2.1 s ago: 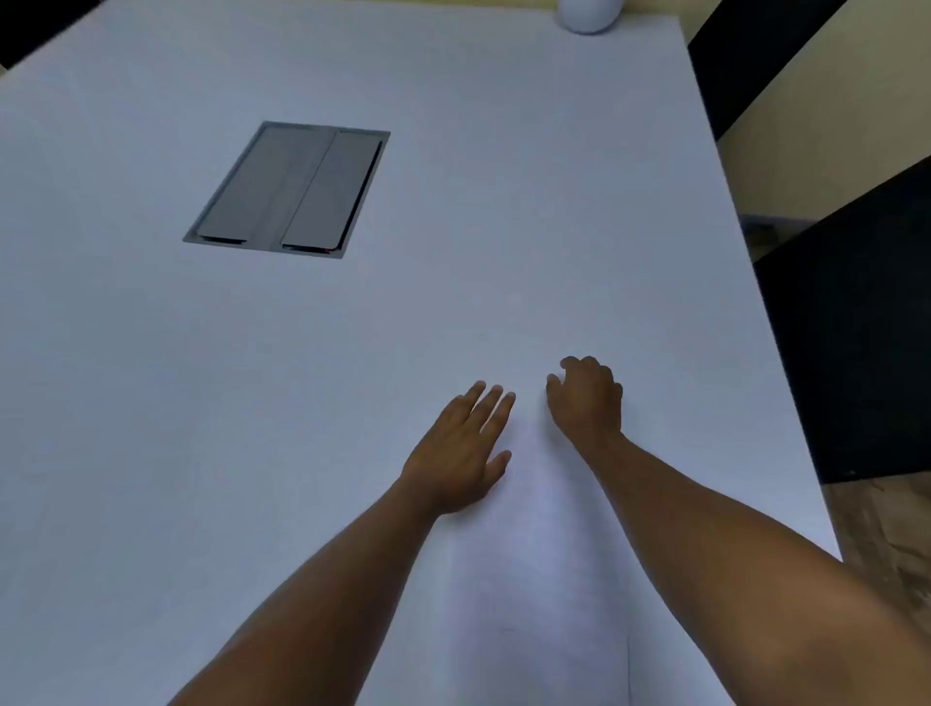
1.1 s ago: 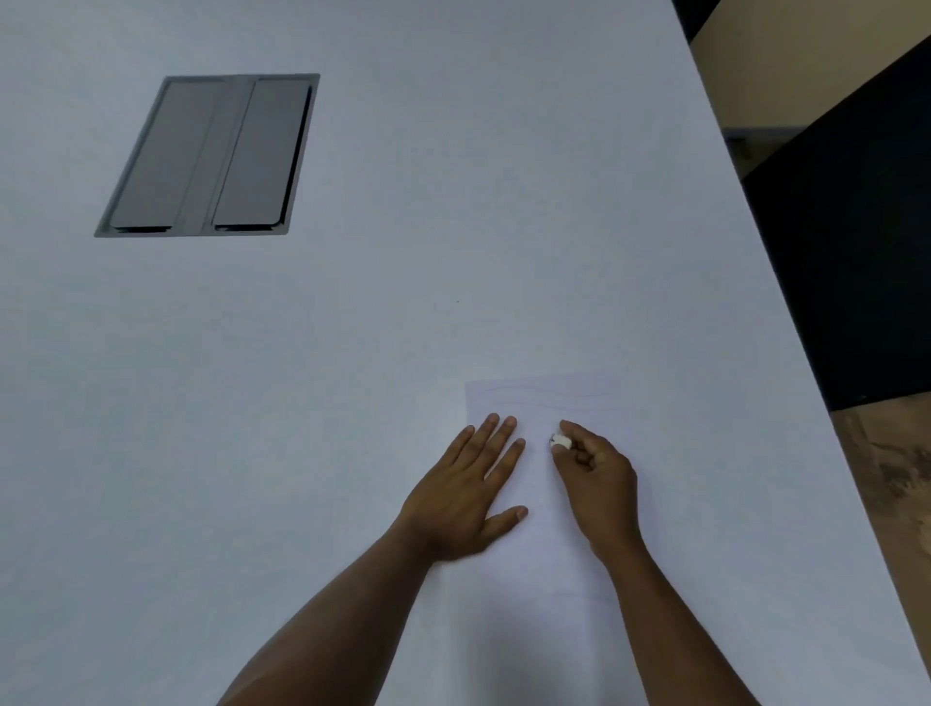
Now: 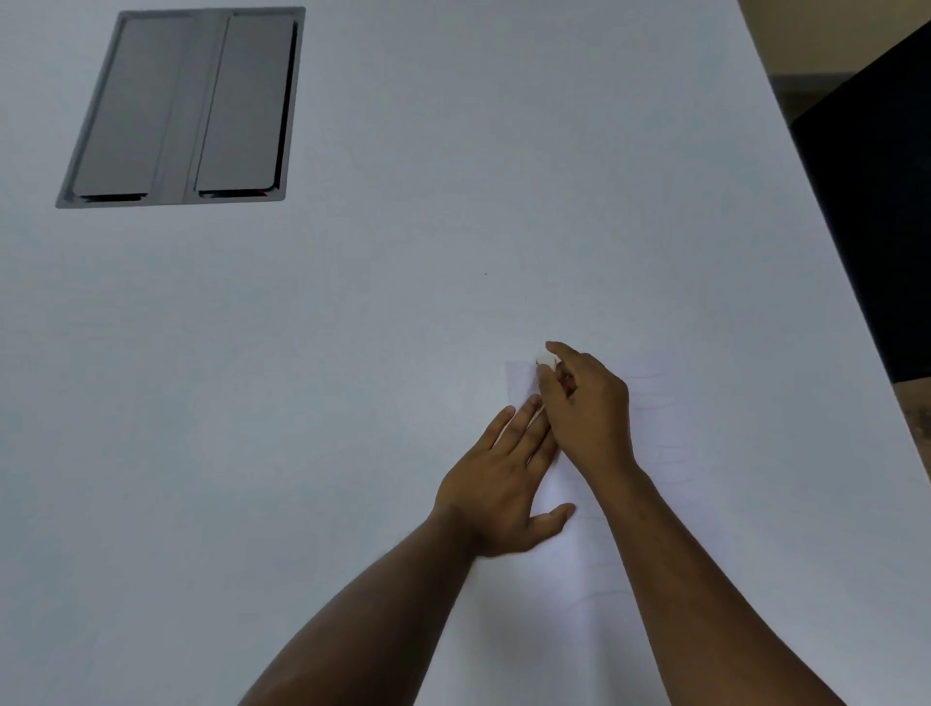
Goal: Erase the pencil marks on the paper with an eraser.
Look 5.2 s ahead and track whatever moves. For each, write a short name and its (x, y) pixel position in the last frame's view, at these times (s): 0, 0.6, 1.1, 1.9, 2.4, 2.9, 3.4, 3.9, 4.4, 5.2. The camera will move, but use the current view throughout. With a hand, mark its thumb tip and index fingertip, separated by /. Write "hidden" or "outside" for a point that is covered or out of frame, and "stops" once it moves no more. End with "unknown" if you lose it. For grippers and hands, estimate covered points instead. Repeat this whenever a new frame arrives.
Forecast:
small white eraser: (547, 358) (517, 372) (560, 374) (514, 392) (543, 373) (532, 377) (536, 375) (548, 372) (527, 380) (530, 378)
left hand: (574, 496)/(559, 413) (570, 497)/(553, 416) (569, 494)/(554, 414) (525, 445)/(497, 374) (527, 446)/(493, 372) (527, 446)/(492, 372) (527, 446)/(490, 371) (527, 446)/(489, 372) (525, 445)/(488, 372) (526, 449)/(496, 375)
right hand: (546, 363)/(549, 344) (525, 373)/(512, 365) (563, 373)/(559, 366) (515, 391)/(511, 393) (547, 373)/(544, 377) (533, 378)/(534, 379) (537, 377)/(535, 382) (547, 371)/(547, 375) (529, 383)/(533, 369) (534, 381)/(533, 390)

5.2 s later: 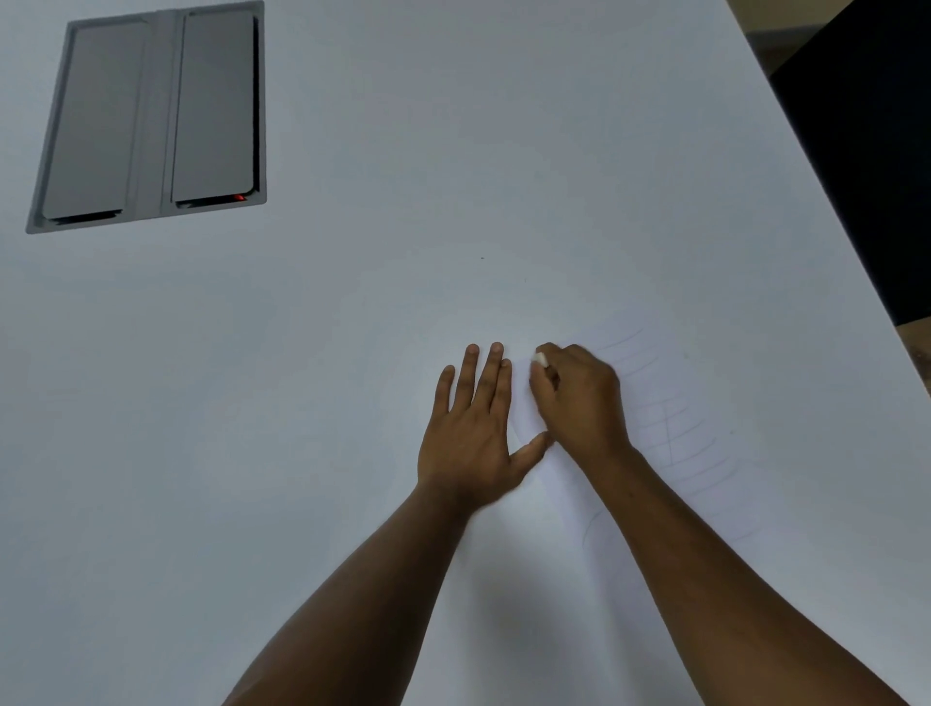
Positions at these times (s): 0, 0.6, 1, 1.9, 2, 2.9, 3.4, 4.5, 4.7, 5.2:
small white eraser: (540, 358) (536, 365) (524, 372) (551, 348) (553, 348) (549, 354) (523, 388) (559, 373) (570, 358) (559, 345)
white paper sheet with pencil lines: (634, 460) (634, 459) (634, 459) (614, 474) (613, 473) (583, 489) stops
left hand: (544, 429)/(504, 359) (545, 429)/(502, 358) (545, 430)/(498, 358) (539, 422)/(496, 355) (537, 421)/(495, 354) (551, 450)/(490, 391) stops
right hand: (544, 360)/(543, 370) (540, 367)/(540, 369) (524, 372)/(522, 383) (556, 348)/(553, 357) (553, 351)/(547, 344) (548, 353)/(548, 354) (531, 388)/(533, 390) (564, 373)/(566, 377) (579, 358)/(578, 359) (567, 346)/(565, 346)

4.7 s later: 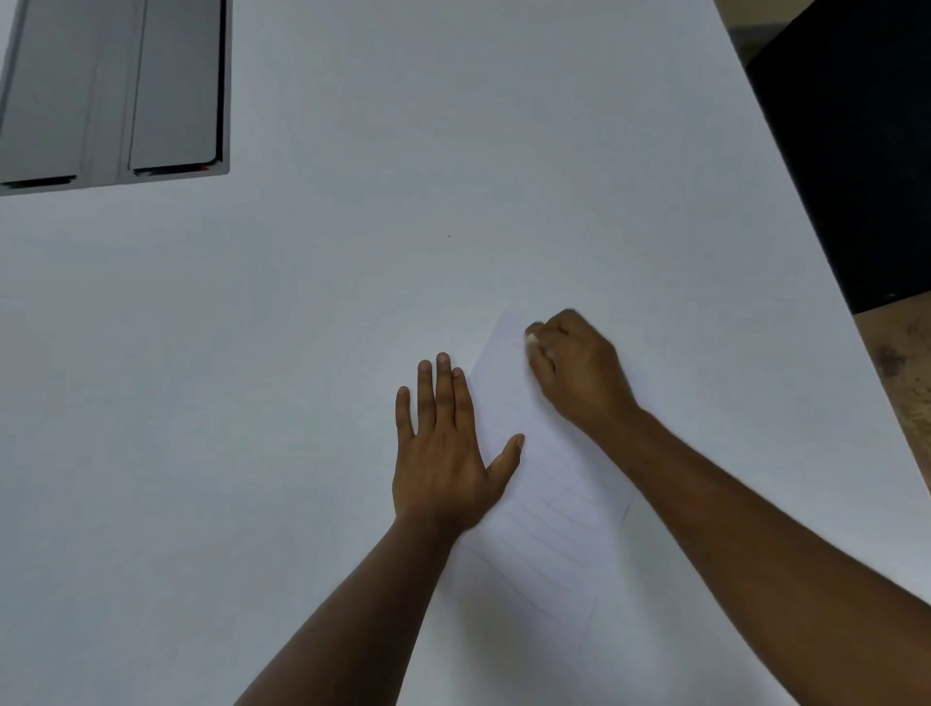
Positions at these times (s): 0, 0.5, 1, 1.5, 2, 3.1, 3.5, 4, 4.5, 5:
small white eraser: (531, 338) (521, 325) (512, 334) (533, 329) (540, 336) (560, 331) (514, 355) (501, 348) (487, 389) (529, 396)
right hand: (539, 338)/(540, 340) (529, 326)/(528, 326) (515, 334)/(515, 332) (539, 332)/(536, 332) (545, 343)/(541, 339) (570, 335)/(568, 341) (512, 358)/(520, 357) (511, 358)/(516, 361) (491, 388)/(495, 397) (543, 413)/(536, 412)

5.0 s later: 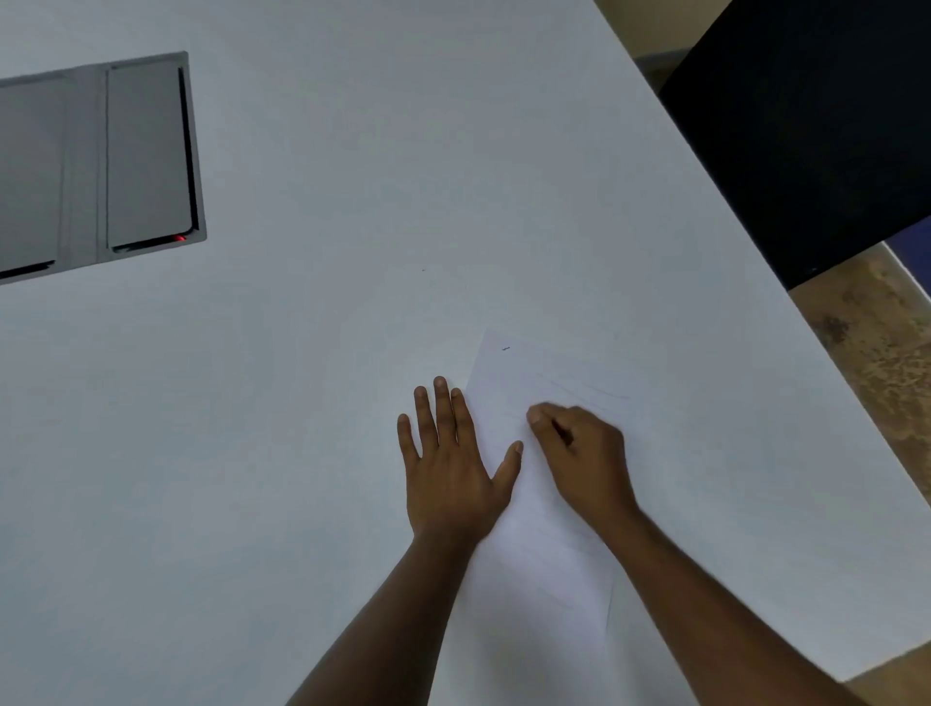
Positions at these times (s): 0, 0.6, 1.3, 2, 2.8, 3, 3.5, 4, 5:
small white eraser: (520, 404) (569, 404) (552, 368) (528, 391) (594, 339) (548, 406) (580, 349) (583, 336) (542, 337)
white paper sheet with pencil lines: (543, 475) (579, 466) (578, 461) stops
left hand: (515, 440)/(450, 388) (546, 459)/(493, 396) (550, 461)/(499, 399) (551, 463)/(500, 400) (553, 463)/(497, 398) (554, 464)/(497, 399) (554, 463)/(495, 397) (556, 462)/(491, 395) (555, 462)/(485, 397)
right hand: (535, 416)/(529, 417) (568, 410)/(561, 404) (560, 367)/(556, 366) (540, 390)/(543, 395) (605, 341)/(603, 341) (551, 401)/(545, 400) (587, 347)/(582, 355) (593, 332)/(592, 340) (544, 335)/(549, 348)

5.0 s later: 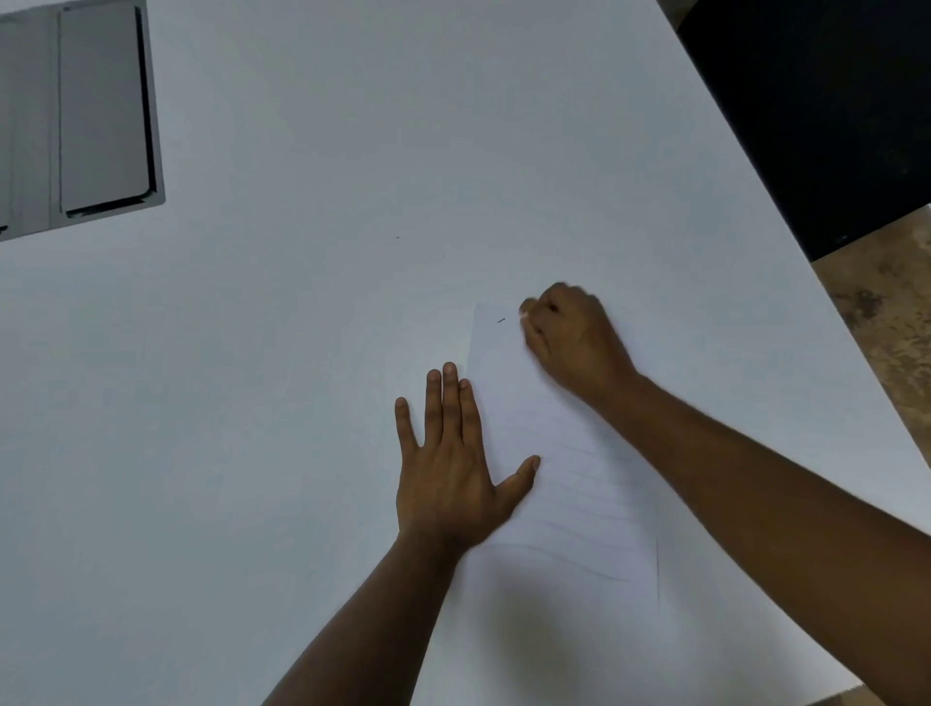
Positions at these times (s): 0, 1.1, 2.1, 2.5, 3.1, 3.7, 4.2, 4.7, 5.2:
small white eraser: (524, 314) (527, 421) (546, 384) (606, 320) (605, 326) (625, 325) (617, 335) (598, 350) (536, 417)
left hand: (532, 452)/(460, 380) (517, 448)/(470, 375) (560, 452)/(507, 367) (561, 448)/(508, 365) (559, 449)/(507, 365) (560, 451)/(510, 365) (558, 453)/(508, 368) (561, 454)/(515, 371) (557, 457)/(515, 372)
right hand: (525, 312)/(532, 326) (524, 425)/(516, 409) (554, 379)/(555, 384) (618, 317)/(620, 331) (608, 327)/(609, 343) (626, 325)/(620, 328) (629, 336)/(631, 348) (597, 350)/(600, 367) (545, 416)/(545, 418)

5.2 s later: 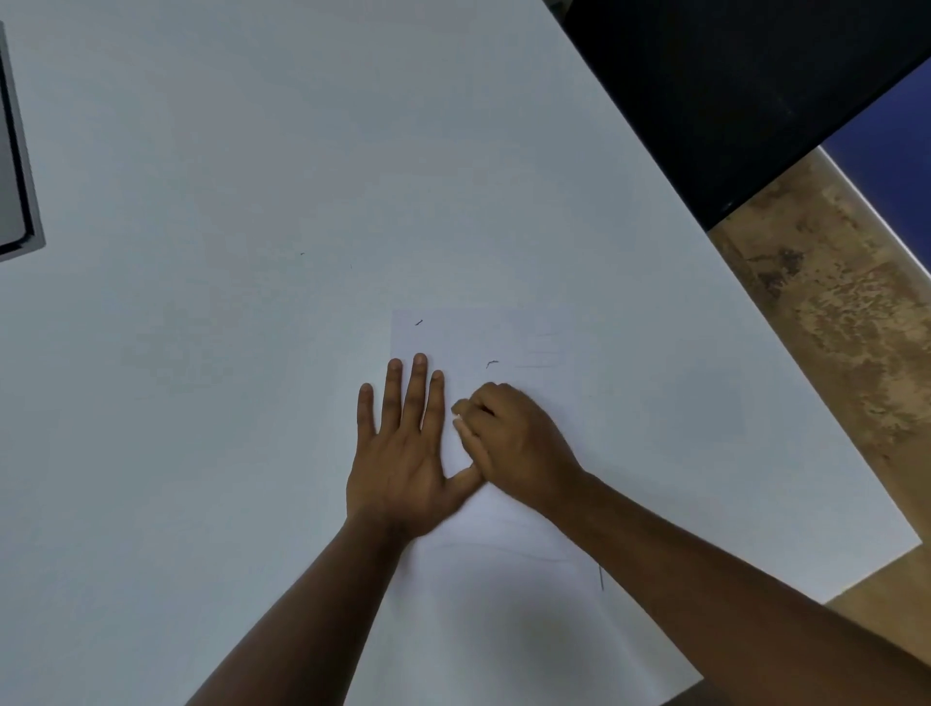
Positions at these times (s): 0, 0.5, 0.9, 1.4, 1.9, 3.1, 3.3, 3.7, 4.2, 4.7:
small white eraser: (457, 416) (488, 378) (550, 321) (477, 413) (506, 391) (537, 369) (575, 313) (574, 342) (491, 403) (474, 431)
right hand: (464, 414)/(466, 416) (490, 373)/(488, 371) (547, 319)/(543, 330) (483, 412)/(487, 418) (511, 386)/(515, 394) (538, 363)/(544, 369) (587, 310)/(590, 323) (583, 339)/(590, 357) (500, 405)/(502, 409) (479, 431)/(474, 423)

